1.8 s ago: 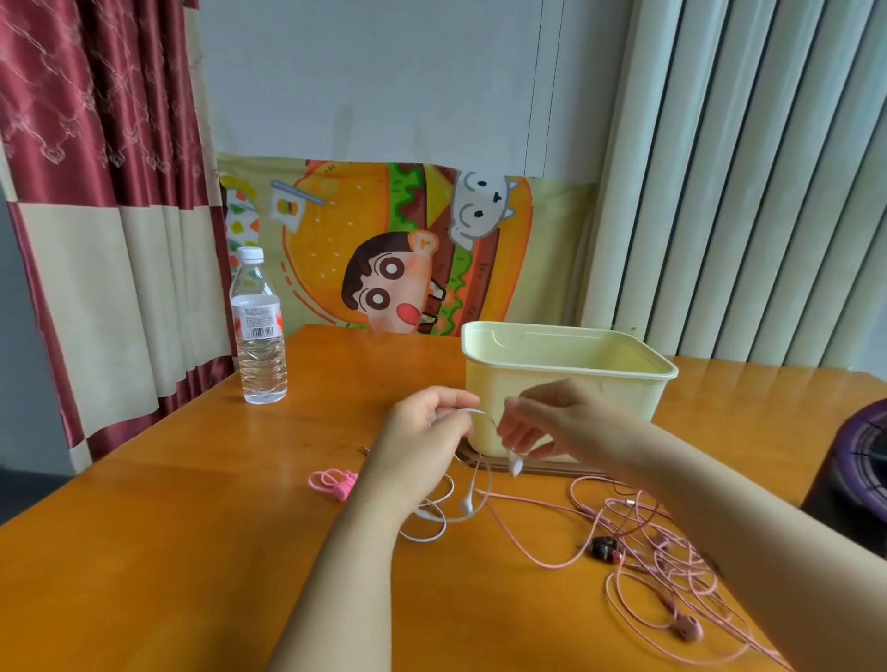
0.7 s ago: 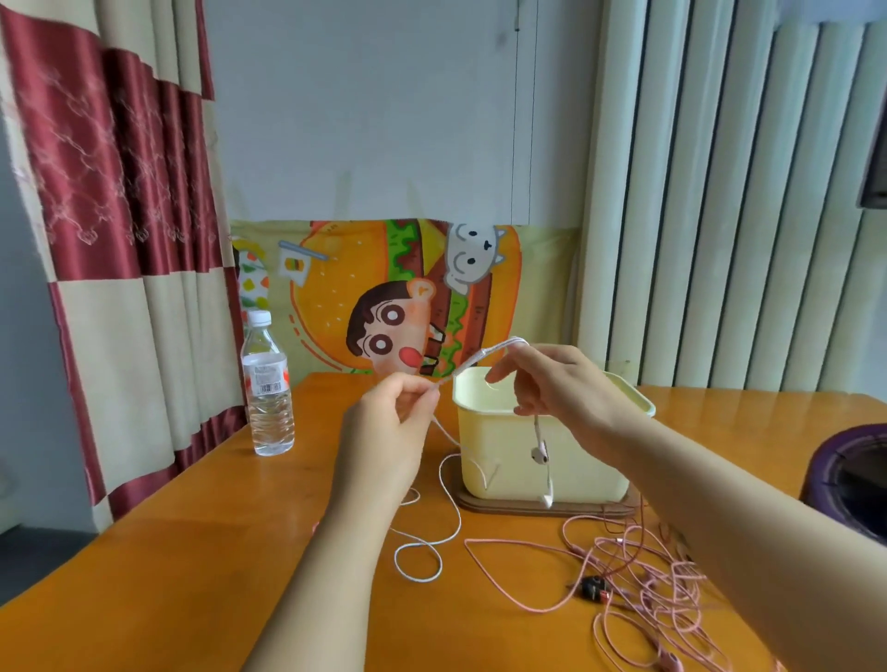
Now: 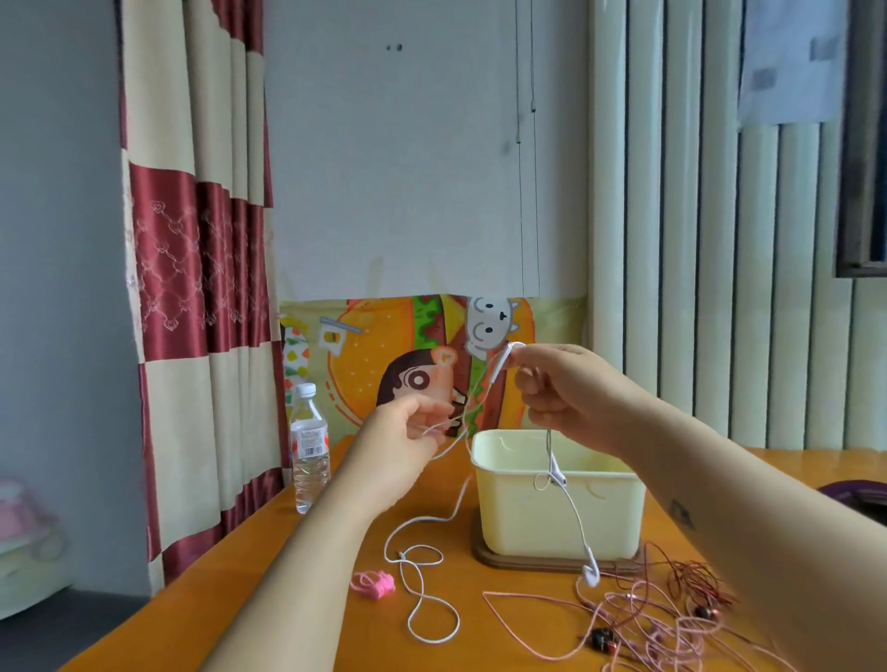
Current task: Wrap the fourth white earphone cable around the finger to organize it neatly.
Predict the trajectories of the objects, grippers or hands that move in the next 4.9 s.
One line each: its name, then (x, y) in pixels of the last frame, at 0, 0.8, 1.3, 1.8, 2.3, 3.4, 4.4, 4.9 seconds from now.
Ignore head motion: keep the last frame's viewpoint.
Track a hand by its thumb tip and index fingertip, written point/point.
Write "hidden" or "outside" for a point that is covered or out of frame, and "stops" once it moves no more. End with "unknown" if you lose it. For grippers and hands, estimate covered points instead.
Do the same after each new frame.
white earphones: (492, 388) (486, 459) (505, 406) (473, 431) (486, 477) (480, 529) (470, 452) (449, 433)
left hand: (432, 430)/(458, 407) (455, 390)/(456, 433) (501, 364)/(496, 373) (413, 423)/(414, 438) (462, 448)/(502, 553) (508, 443)/(511, 471) (441, 406)/(450, 443) (401, 367)/(423, 389)
right hand: (506, 354)/(513, 375) (573, 491)/(551, 485) (497, 417)/(487, 436) (502, 425)/(495, 457) (481, 407)/(475, 430) (476, 416)/(461, 451) (530, 473)/(517, 493) (534, 499)/(530, 522)

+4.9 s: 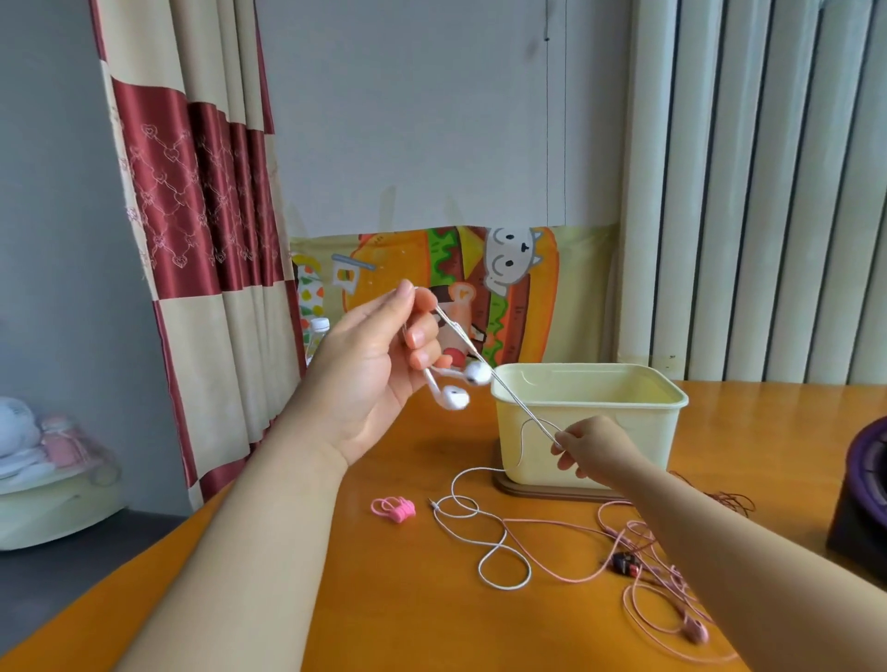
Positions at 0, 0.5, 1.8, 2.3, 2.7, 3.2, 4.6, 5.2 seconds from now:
white earphones: (468, 360) (406, 370) (430, 386) (475, 423) (473, 449) (393, 422) (463, 445) (477, 465)
left hand: (413, 280)/(438, 303) (315, 310)/(325, 290) (380, 350)/(385, 328) (462, 382)/(491, 386) (471, 411)/(485, 435) (367, 399)/(387, 380) (454, 410)/(482, 436) (455, 411)/(489, 417)
right hand: (557, 430)/(553, 452) (569, 436)/(554, 441) (517, 399)/(511, 397) (492, 362)/(468, 380) (494, 366)/(481, 367) (463, 414)/(446, 429) (469, 396)/(457, 432) (501, 419)/(485, 445)

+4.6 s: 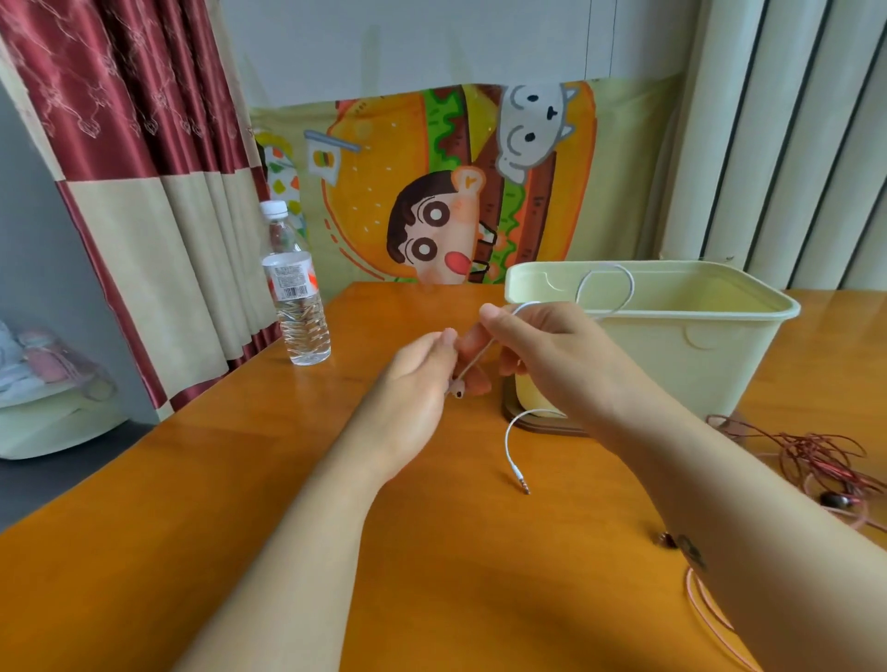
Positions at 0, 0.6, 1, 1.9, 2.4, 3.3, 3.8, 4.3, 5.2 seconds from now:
white earphones: (464, 374) (485, 402) (354, 349) (446, 355) (437, 373) (439, 369) (448, 382) (480, 388) (500, 391)
left hand: (452, 322)/(493, 360) (452, 323)/(506, 332) (315, 310)/(337, 289) (421, 292)/(461, 292) (417, 315)/(462, 323) (407, 305)/(418, 323) (436, 327)/(465, 347) (454, 333)/(462, 372) (501, 418)/(512, 375)
right hand: (475, 301)/(456, 355) (519, 336)/(497, 371) (478, 383)/(454, 388) (515, 338)/(502, 335) (470, 320)/(455, 372) (458, 361)/(453, 374) (469, 390)/(448, 379) (494, 390)/(498, 388) (518, 358)/(508, 360)

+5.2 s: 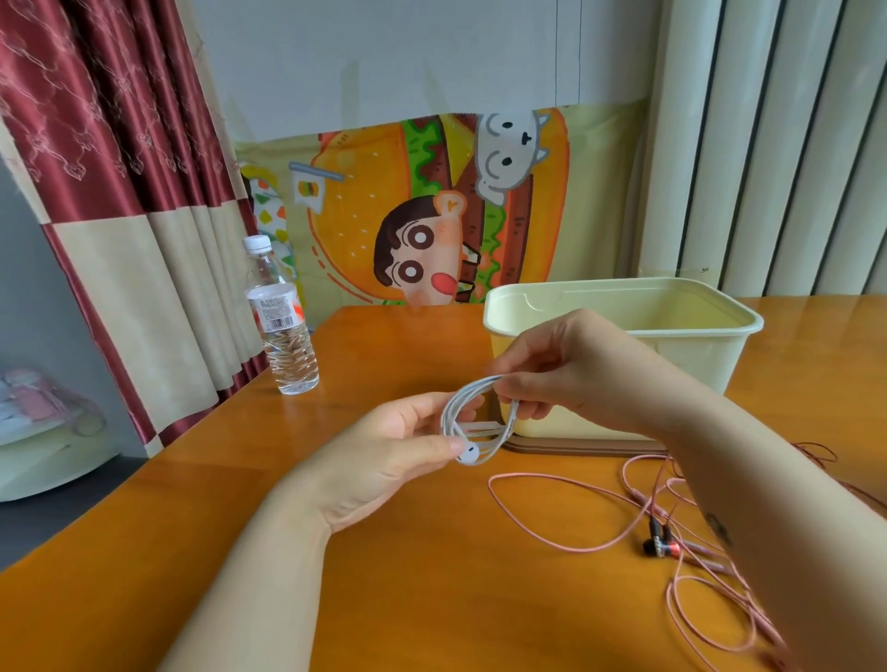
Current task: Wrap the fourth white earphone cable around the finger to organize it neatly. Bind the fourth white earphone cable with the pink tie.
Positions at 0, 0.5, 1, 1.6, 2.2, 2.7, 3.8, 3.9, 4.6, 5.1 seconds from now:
white earphones: (478, 418) (479, 431) (481, 403) (442, 390) (326, 383) (349, 417) (366, 421) (369, 420) (354, 372) (419, 406)
pink cable tie: hidden hidden hidden hidden hidden hidden (379, 472) (380, 466) (439, 388) (451, 401)
bunch of pink cable ties: hidden (348, 476) (348, 476) (348, 476) (348, 476) (356, 492) (357, 498) (353, 498) (365, 468) (365, 468)
left hand: (480, 445)/(490, 401) (512, 428)/(526, 451) (486, 390)/(489, 437) (439, 395)/(439, 399) (324, 386)/(329, 422) (347, 421)/(355, 454) (364, 425)/(363, 470) (365, 424)/(366, 468) (353, 373)/(376, 412) (430, 385)/(449, 428)
right hand: (494, 385)/(483, 388) (485, 396)/(473, 399) (499, 382)/(484, 383) (450, 369)/(440, 369) (382, 415)/(379, 417) (364, 477)/(374, 478) (367, 492)/(377, 483) (364, 494)/(381, 486) (428, 420)/(434, 418) (448, 411)/(447, 418)

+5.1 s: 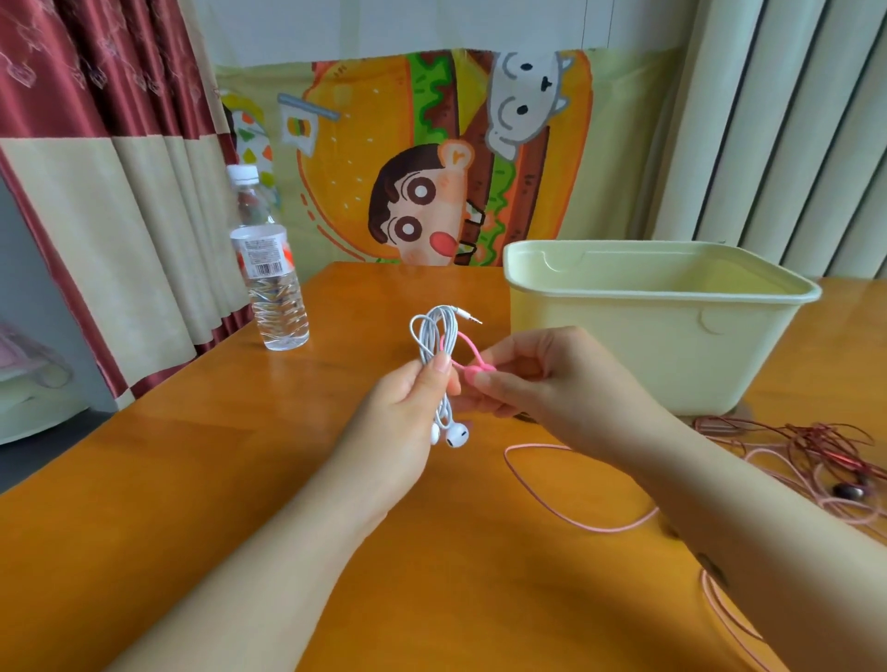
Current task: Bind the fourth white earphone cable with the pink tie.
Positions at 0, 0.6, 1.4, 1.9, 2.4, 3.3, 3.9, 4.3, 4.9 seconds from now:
white earphones: (439, 363) (416, 361) (452, 408) (468, 407) (486, 405) (483, 362) (518, 428) (540, 470) (491, 426)
pink cable tie: (471, 360) (469, 358) (495, 447) (497, 467) (477, 448) (460, 398) (525, 450) (519, 444) (485, 407)
left hand: (454, 338)/(472, 390) (421, 345)/(443, 381) (472, 402)/(453, 452) unknown
right hand: (467, 371)/(465, 379) (514, 357)/(504, 340) (468, 394)/(460, 393) (450, 418)/(432, 402) (467, 411)/(454, 404) (485, 433)/(444, 420) (535, 450)/(513, 463) (516, 443)/(500, 428) (491, 422)/(487, 418)

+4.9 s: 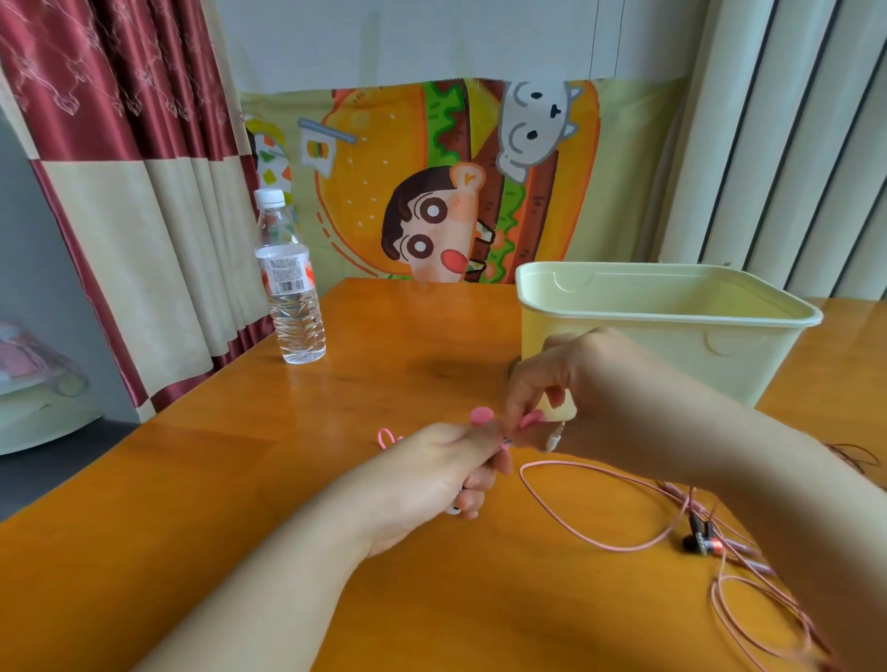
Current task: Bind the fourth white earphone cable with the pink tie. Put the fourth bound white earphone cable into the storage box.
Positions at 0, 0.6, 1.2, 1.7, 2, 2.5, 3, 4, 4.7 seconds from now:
white earphones: (507, 441) (449, 349) (485, 385) (477, 401) (472, 385) (478, 396) (477, 428) (468, 380) (571, 239)
pink cable tie: (502, 423) (451, 363) (465, 399) (471, 414) (477, 388) (496, 392) (501, 440) (485, 378) (575, 241)
left hand: (512, 411)/(512, 468) (439, 338)/(456, 377) (474, 365)/(486, 426) (466, 376)/(476, 429) (460, 360)/(481, 416) (495, 378)/(510, 371) (516, 400)/(533, 422) (467, 356)/(500, 369) (541, 473)/(556, 468)
right hand: (507, 437)/(504, 433) (473, 383)/(467, 382) (488, 401)/(449, 390) (503, 416)/(485, 406) (482, 398)/(483, 383) (489, 384)/(480, 391) (484, 388)/(474, 378) (455, 411)/(480, 353) (570, 238)/(571, 229)

